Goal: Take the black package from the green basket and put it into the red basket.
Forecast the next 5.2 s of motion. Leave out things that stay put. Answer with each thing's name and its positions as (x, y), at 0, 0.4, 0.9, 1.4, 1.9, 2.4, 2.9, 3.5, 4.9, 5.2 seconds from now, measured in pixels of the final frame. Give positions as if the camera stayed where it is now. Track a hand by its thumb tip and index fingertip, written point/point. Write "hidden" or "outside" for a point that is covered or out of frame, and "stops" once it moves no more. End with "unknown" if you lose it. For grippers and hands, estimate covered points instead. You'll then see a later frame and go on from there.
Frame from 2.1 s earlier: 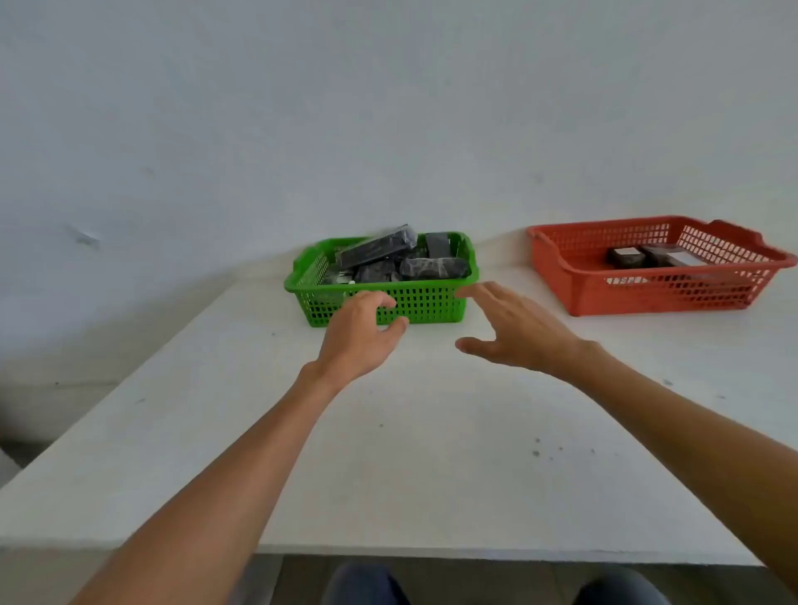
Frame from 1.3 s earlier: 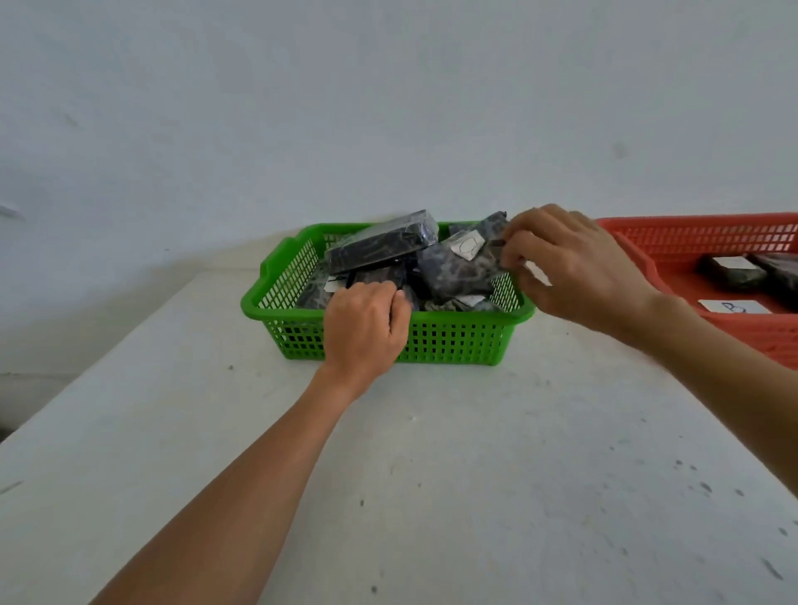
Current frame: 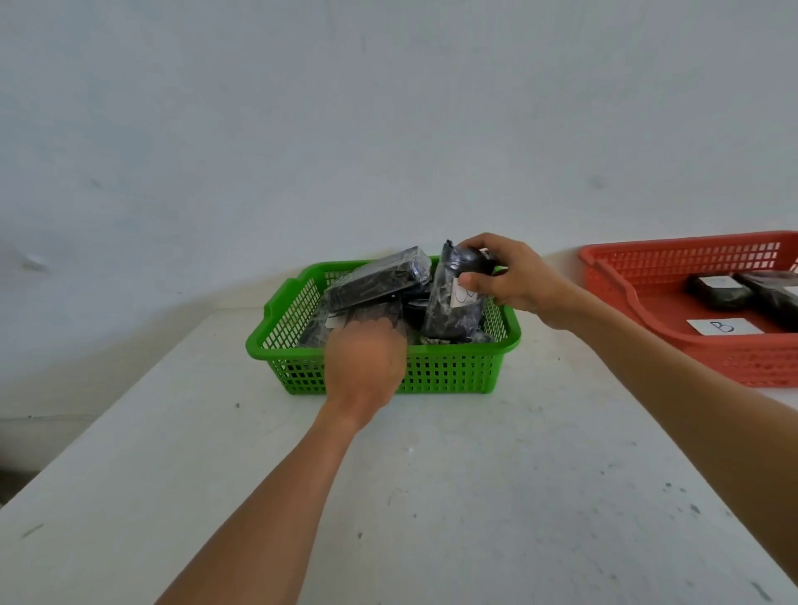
mottled black pouch labeled B: (454, 294) (565, 248) (778, 243) (738, 313) (746, 324) (760, 320) stops
flat black package labeled B: (456, 284) (456, 284) (456, 284) (456, 284) (456, 284) (456, 284) (456, 284) (456, 284) (478, 236) (606, 218)
left hand: (386, 325)/(386, 356) (426, 308)/(418, 328) (680, 264)/(643, 246) (669, 305)/(625, 259) (673, 299)/(624, 262) (682, 277)/(632, 256) (578, 238)/(574, 245) (394, 317)/(381, 326) (399, 311)/(390, 313) (520, 295)/(510, 289)
right hand: (460, 280)/(460, 254) (572, 229)/(604, 192) outside (745, 294)/(761, 283) (726, 317)/(742, 295) (734, 275)/(759, 281) (654, 263)/(668, 262) (427, 311)/(442, 300) (495, 263)/(494, 243) (633, 241)/(628, 223)

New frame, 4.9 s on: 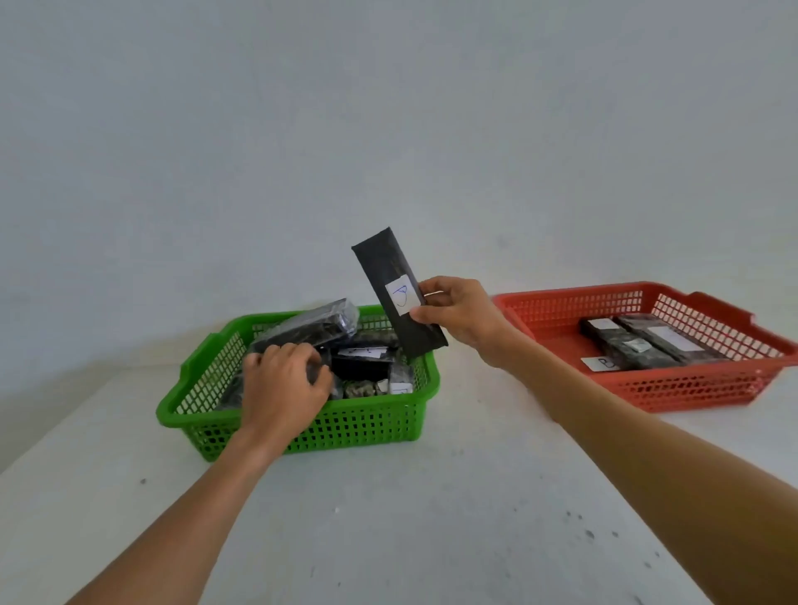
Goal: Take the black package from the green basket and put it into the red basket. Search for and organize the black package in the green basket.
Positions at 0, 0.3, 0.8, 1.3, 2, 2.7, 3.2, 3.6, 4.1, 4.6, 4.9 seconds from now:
flat black package labeled B: (399, 292) (503, 276) (598, 330) (580, 356) (585, 357) (583, 344) stops
large crinkled black package labeled A: (302, 378) (302, 378) (302, 378) (302, 378) (302, 378) (302, 378) (302, 378) (302, 378) (295, 363) (319, 327) (312, 363)
small rolled white label: hidden hidden hidden hidden hidden hidden hidden hidden (280, 396) (295, 373) hidden
left hand: (326, 365)/(318, 367) (437, 346)/(429, 340) (567, 342)/(534, 317) (563, 356)/(525, 318) (571, 351)/(530, 317) (570, 317)/(556, 311) (314, 334)/(310, 322) (231, 367)/(245, 351) (220, 362)/(235, 360) (226, 367)/(242, 364) (230, 367)/(243, 367)
right hand: (413, 318)/(411, 300) (525, 298)/(521, 282) (612, 337)/(617, 334) (594, 341)/(589, 329) (591, 353)/(580, 347) (579, 329)/(574, 322) (447, 318)/(443, 314) (311, 364)/(357, 374) (289, 371)/(314, 358) (321, 330)/(335, 313) (334, 391)/(316, 344)

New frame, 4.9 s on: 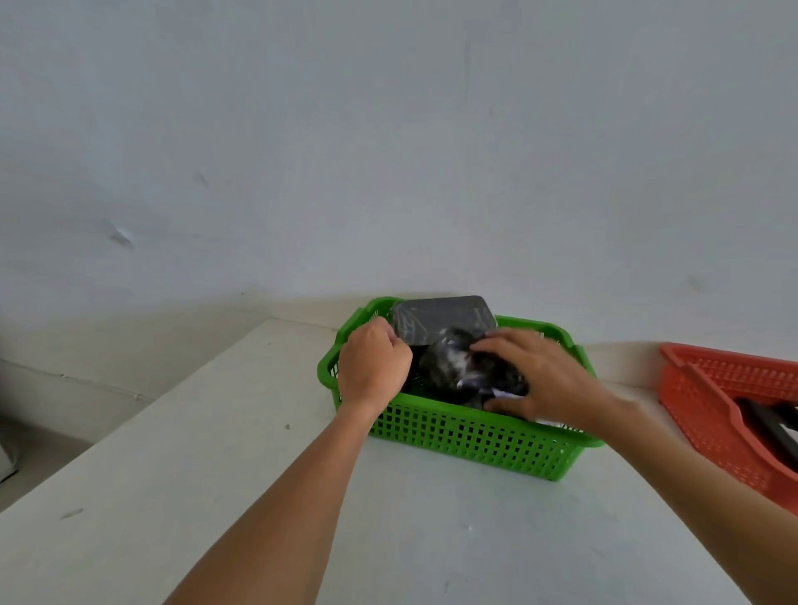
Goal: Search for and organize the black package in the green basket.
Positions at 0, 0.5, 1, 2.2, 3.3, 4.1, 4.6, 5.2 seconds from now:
large crinkled black package labeled A: (468, 365) (469, 371) (473, 367) (487, 379) (479, 374) (461, 377) (457, 381) (455, 382)
left hand: (385, 346)/(395, 349) (420, 339)/(413, 358) (436, 345)/(428, 361) (465, 398)/(449, 378) (449, 371)/(426, 372) (449, 379)/(438, 371) (437, 372)/(442, 370) (441, 376)/(443, 371)
right hand: (483, 402)/(473, 347) (498, 367)/(508, 359) (503, 384)/(509, 347) (499, 363)/(509, 358) (487, 386)/(500, 347) (472, 382)/(448, 351) (466, 384)/(454, 365) (461, 369)/(471, 354)

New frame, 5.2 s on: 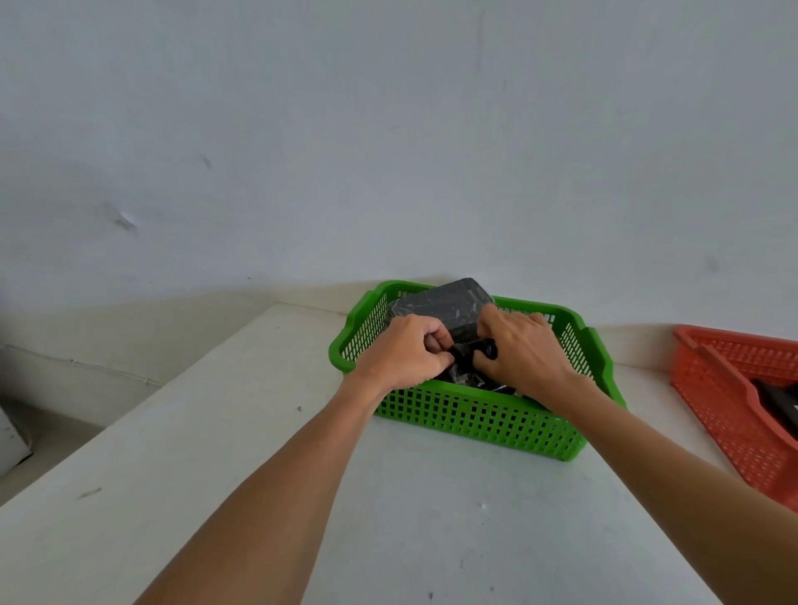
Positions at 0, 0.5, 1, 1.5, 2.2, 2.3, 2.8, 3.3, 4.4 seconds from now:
boxy black package labeled A: (443, 307) (443, 307) (432, 312) (444, 283) (403, 323) (405, 328) (408, 328) stops
large crinkled black package labeled A: (471, 362) (479, 355) (467, 353) (467, 353) (467, 353) (467, 353) (467, 353) (480, 358) (427, 280)
left hand: (454, 358)/(456, 353) (350, 324)/(354, 298) (350, 329)/(357, 303) (354, 327)/(360, 307) (350, 325)/(358, 310) (349, 327)/(356, 309) (377, 306)/(357, 309) (369, 313)/(354, 306) (375, 322)/(356, 303)
right hand: (473, 351)/(483, 336) (485, 354)/(501, 335) (445, 324)/(459, 283) (451, 278)/(482, 252) (415, 315)/(421, 301) (424, 336)/(431, 323) (432, 325)/(439, 347) (487, 392)/(469, 344) (420, 290)/(422, 263)

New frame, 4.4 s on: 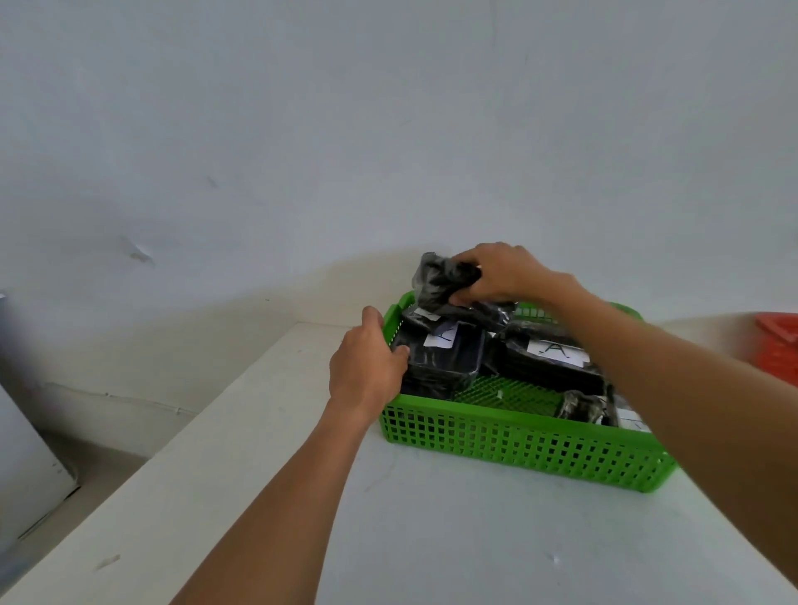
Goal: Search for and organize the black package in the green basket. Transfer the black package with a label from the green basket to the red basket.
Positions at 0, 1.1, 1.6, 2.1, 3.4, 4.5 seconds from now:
large crinkled black package labeled A: (459, 289) (531, 286) (521, 353) (526, 355) stops
small black package labeled B: (421, 318) (422, 323) (420, 318) (431, 316) outside outside
left hand: (403, 341)/(380, 322) (424, 328)/(405, 324) (419, 326)/(406, 299) (431, 318)/(415, 298) outside outside
right hand: (451, 300)/(449, 269) (520, 272)/(523, 288) (513, 348)/(540, 362) (541, 342)/(548, 329) outside outside

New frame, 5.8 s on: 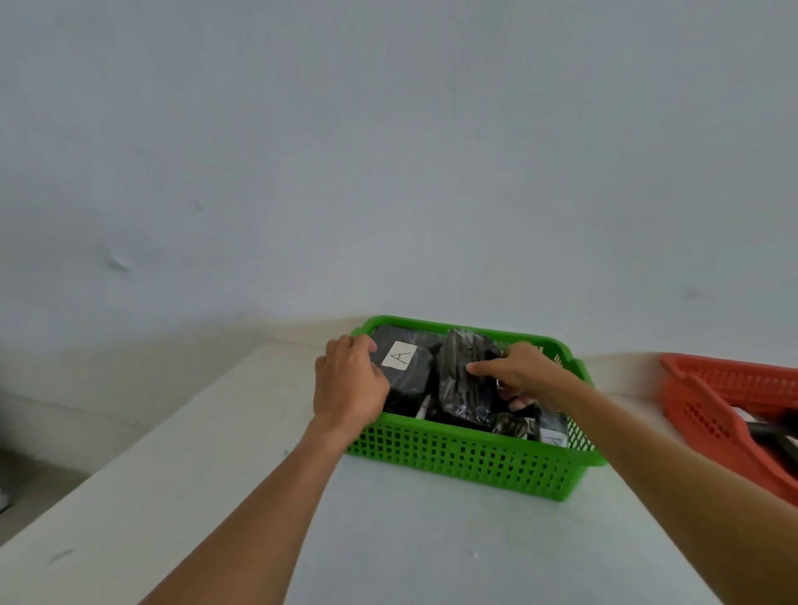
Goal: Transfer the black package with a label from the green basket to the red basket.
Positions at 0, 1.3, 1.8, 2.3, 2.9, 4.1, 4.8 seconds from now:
large crinkled black package labeled A: (466, 378) (391, 327) (392, 325) (395, 326) (394, 327) (403, 328) (402, 329)
small rolled white label: (424, 407) (424, 407) (417, 361) (456, 370) (445, 414) stops
left hand: (367, 365)/(372, 347) (361, 356)/(359, 340) (387, 357)/(380, 314) (387, 361)/(377, 314) (387, 358)/(375, 312) (387, 360)/(367, 309) (385, 359)/(360, 313)
right hand: (464, 370)/(489, 378) (409, 304)/(425, 312) (418, 374)/(426, 379) (476, 379)/(476, 377) (441, 408)/(462, 418) (521, 340)/(515, 336) (490, 368)/(489, 359)

